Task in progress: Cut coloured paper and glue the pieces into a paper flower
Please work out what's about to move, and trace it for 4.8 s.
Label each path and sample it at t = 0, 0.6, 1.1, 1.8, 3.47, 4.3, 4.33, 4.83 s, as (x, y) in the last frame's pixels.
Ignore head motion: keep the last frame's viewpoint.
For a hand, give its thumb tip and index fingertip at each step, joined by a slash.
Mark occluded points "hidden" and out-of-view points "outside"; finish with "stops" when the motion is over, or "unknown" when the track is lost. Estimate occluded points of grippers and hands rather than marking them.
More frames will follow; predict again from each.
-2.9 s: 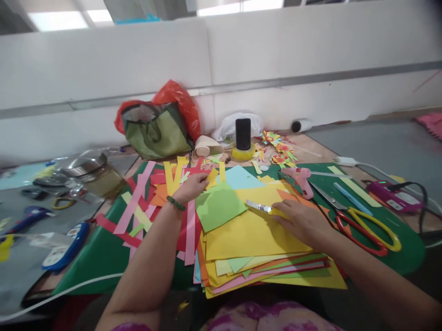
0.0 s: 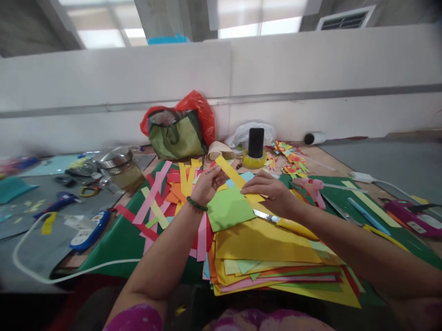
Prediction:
yellow paper strip: (237, 178) (245, 184) (246, 187) (243, 191) (255, 181) stops
long yellow paper strip: (183, 178) (183, 178) (183, 178) (183, 178) (138, 157) (217, 159) (216, 159) (167, 151)
right hand: (250, 194)/(239, 197) (240, 186)/(248, 190) (241, 191)/(250, 186) (241, 192)/(247, 190) (256, 164)/(256, 168) (232, 191)/(222, 175) (230, 194)/(219, 178) (206, 193)/(201, 192)

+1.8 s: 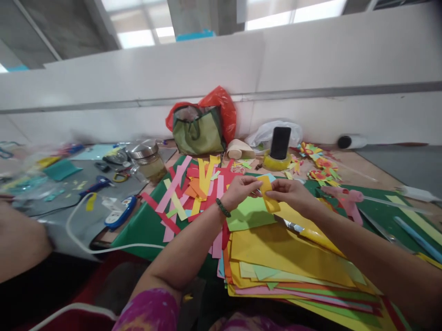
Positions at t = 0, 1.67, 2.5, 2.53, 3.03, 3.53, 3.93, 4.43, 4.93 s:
yellow paper strip: (268, 193) (276, 183) (281, 183) stops
long yellow paper strip: (202, 175) (163, 150) (238, 157) (238, 157) (190, 145) (181, 157) (196, 163) stops
yellow paper strip: hidden hidden hidden hidden (223, 175) (216, 219) (289, 183) (263, 210) (287, 215)
left hand: (267, 181)/(262, 187) (167, 151)/(161, 142) (242, 167)/(240, 161) (241, 166)/(239, 160) (190, 149)/(187, 141) (188, 152)/(182, 146) (270, 193)/(271, 216) (277, 187)/(277, 190) (290, 213)/(298, 214)
right hand: (263, 194)/(269, 192) (280, 165)/(278, 169) (252, 192)/(242, 174) (249, 195)/(238, 177) (225, 190)/(221, 189) (243, 245)/(239, 255) (307, 218)/(284, 214) (279, 221)/(273, 226) (290, 191)/(295, 182)

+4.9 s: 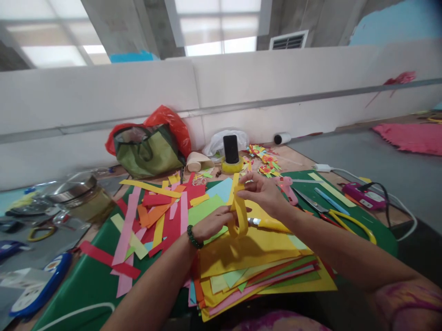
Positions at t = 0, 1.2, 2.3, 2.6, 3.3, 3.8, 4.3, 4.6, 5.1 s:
yellow utility knife: (268, 224) (268, 224) (268, 224) (268, 224) (265, 208) (258, 213) (258, 211) (258, 216) (266, 219)
yellow paper strip: (240, 216) (232, 216) (235, 203) (236, 200) (209, 180) (214, 183) (218, 184) (215, 184) (213, 185)
left hand: (242, 214)/(250, 212) (237, 202)/(232, 211) (240, 211)/(230, 219) (242, 215)/(233, 222) (223, 190)/(219, 193) (228, 194)/(227, 197) (231, 196)/(229, 201) (229, 195)/(227, 198) (227, 192)/(223, 195)
right hand: (236, 194)/(240, 185) (234, 193)/(237, 196) (236, 184)/(239, 187) (238, 175)/(239, 178) (265, 209)/(274, 220) (255, 209)/(263, 221) (251, 209)/(265, 218) (252, 211)/(263, 222) (262, 217)/(272, 228)

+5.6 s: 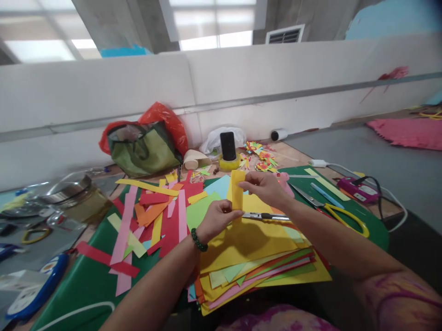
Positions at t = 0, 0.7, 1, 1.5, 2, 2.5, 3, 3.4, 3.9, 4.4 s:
yellow utility knife: (266, 216) (266, 216) (266, 216) (266, 216) (266, 216) (266, 216) (264, 203) (265, 201) stops
yellow paper strip: (237, 193) (226, 197) (233, 196) (234, 197) (230, 199) (221, 195) (222, 197) stops
left hand: (246, 211)/(230, 217) (230, 196)/(229, 201) (234, 201)/(237, 204) (234, 202)/(235, 207) (232, 196)/(227, 202) (220, 187)/(213, 192) (220, 188)/(215, 192) stops
right hand: (236, 183)/(246, 189) (233, 218)/(229, 222) (233, 194)/(240, 200) (232, 195)/(239, 195) (229, 204)/(235, 199) (257, 218)/(260, 209) (273, 212)/(276, 205) (272, 208)/(276, 201) (273, 202)/(278, 197) (271, 206)/(274, 199)

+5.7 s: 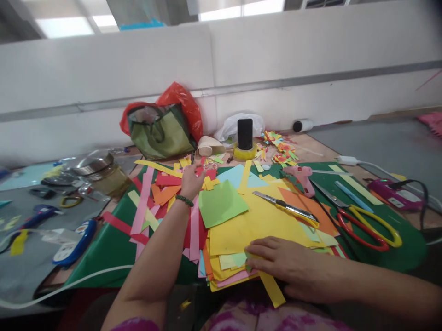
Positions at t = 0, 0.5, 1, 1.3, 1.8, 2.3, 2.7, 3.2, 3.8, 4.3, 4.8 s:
yellow utility knife: (287, 208) (287, 208) (287, 208) hidden hidden hidden hidden (279, 202) (282, 193) (268, 204) (277, 202)
yellow paper strip piece: (269, 283) (254, 230) (241, 188) (244, 190) (246, 194) (247, 195) (243, 187) (232, 178) (234, 180) (237, 185) (193, 168)
left hand: (205, 170)/(202, 166) (231, 173)/(231, 189) (242, 180)/(240, 190) (248, 186)/(244, 192) (245, 194)/(248, 201) (250, 188)/(245, 195) (246, 183)/(239, 189) (230, 170)/(222, 176) (234, 173)/(226, 178) (236, 174)/(227, 180) (196, 163)/(192, 167)
right hand: (278, 283)/(245, 267) (288, 199)/(271, 192) (254, 203)/(236, 202) (246, 192)/(250, 197) (245, 188)/(253, 189) (244, 190)/(251, 181) (242, 198)/(245, 187) (282, 211)/(290, 207) (288, 201)/(292, 196) (278, 212)/(278, 208) (284, 206)/(289, 206)

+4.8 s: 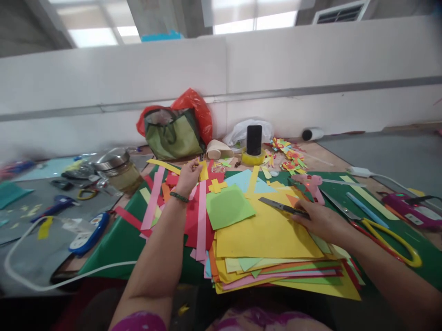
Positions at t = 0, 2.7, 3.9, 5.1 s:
long pink paper strip: (153, 198) (119, 159) (237, 183) (233, 200)
left hand: (206, 165)/(203, 169) (162, 160)/(170, 167) (239, 189)/(239, 194) (236, 184)/(236, 186)
right hand: (293, 214)/(297, 215) (232, 192)/(219, 180) (235, 178)/(237, 179) (230, 187)/(234, 179)

